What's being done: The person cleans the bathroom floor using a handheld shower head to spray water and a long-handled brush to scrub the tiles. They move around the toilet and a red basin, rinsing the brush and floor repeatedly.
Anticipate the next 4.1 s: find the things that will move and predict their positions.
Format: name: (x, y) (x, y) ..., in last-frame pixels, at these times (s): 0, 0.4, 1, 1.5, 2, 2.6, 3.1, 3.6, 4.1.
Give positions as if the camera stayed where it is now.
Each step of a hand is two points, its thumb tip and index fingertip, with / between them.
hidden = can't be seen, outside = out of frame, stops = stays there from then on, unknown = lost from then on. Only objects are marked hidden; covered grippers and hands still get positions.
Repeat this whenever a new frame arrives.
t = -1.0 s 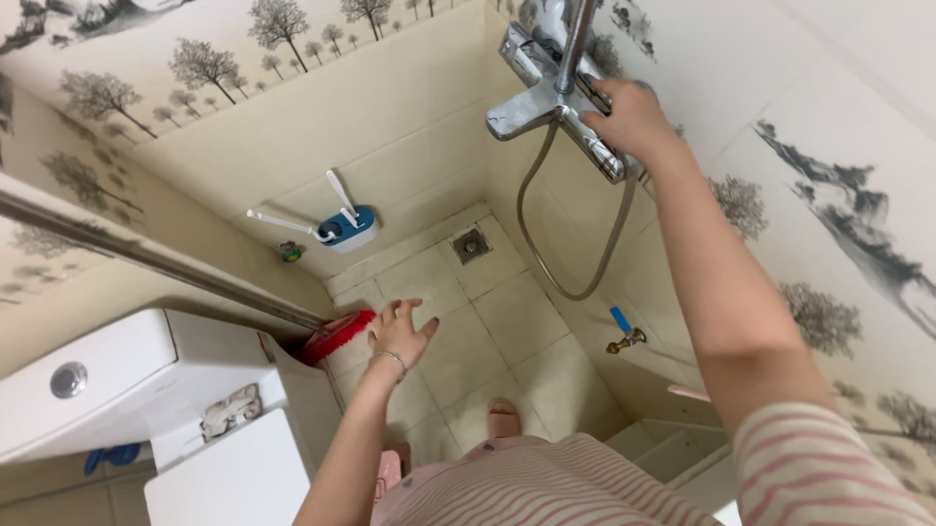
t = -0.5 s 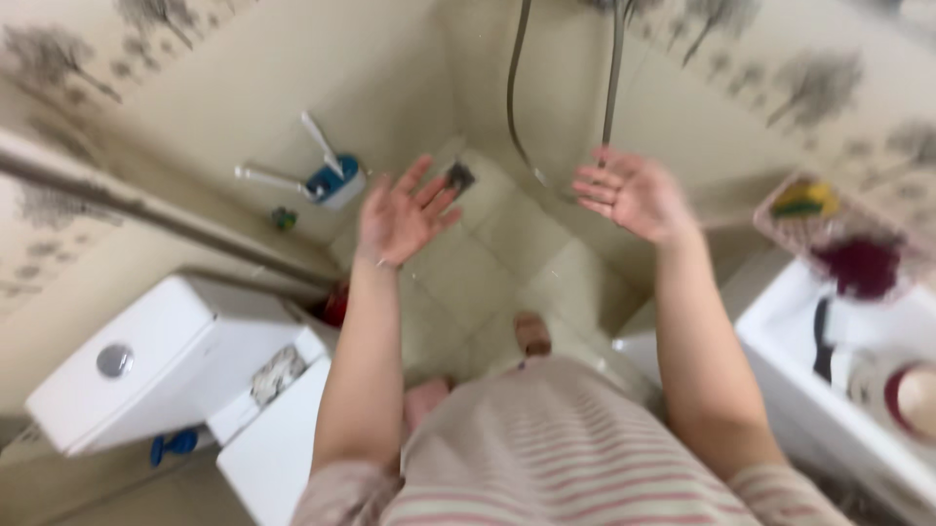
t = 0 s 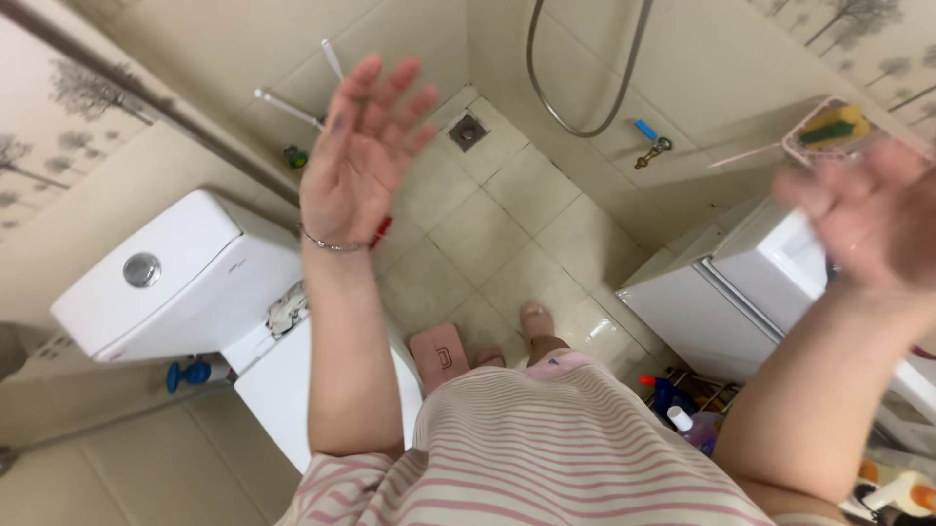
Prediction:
left hand: (360, 144)/(383, 108) (429, 225)/(424, 212) (455, 239)/(447, 225) (466, 262)/(463, 258) (472, 259)/(465, 250) (487, 239)/(482, 229) (496, 227)/(491, 217) (487, 225)/(486, 221) (478, 224)/(478, 229)
right hand: outside/(878, 118) (663, 196)/(653, 193) (692, 213)/(671, 209) (646, 258)/(656, 243) (659, 249)/(656, 239) (666, 236)/(674, 220) (678, 230)/(689, 213) (662, 225)/(668, 208) (650, 218)/(650, 204)

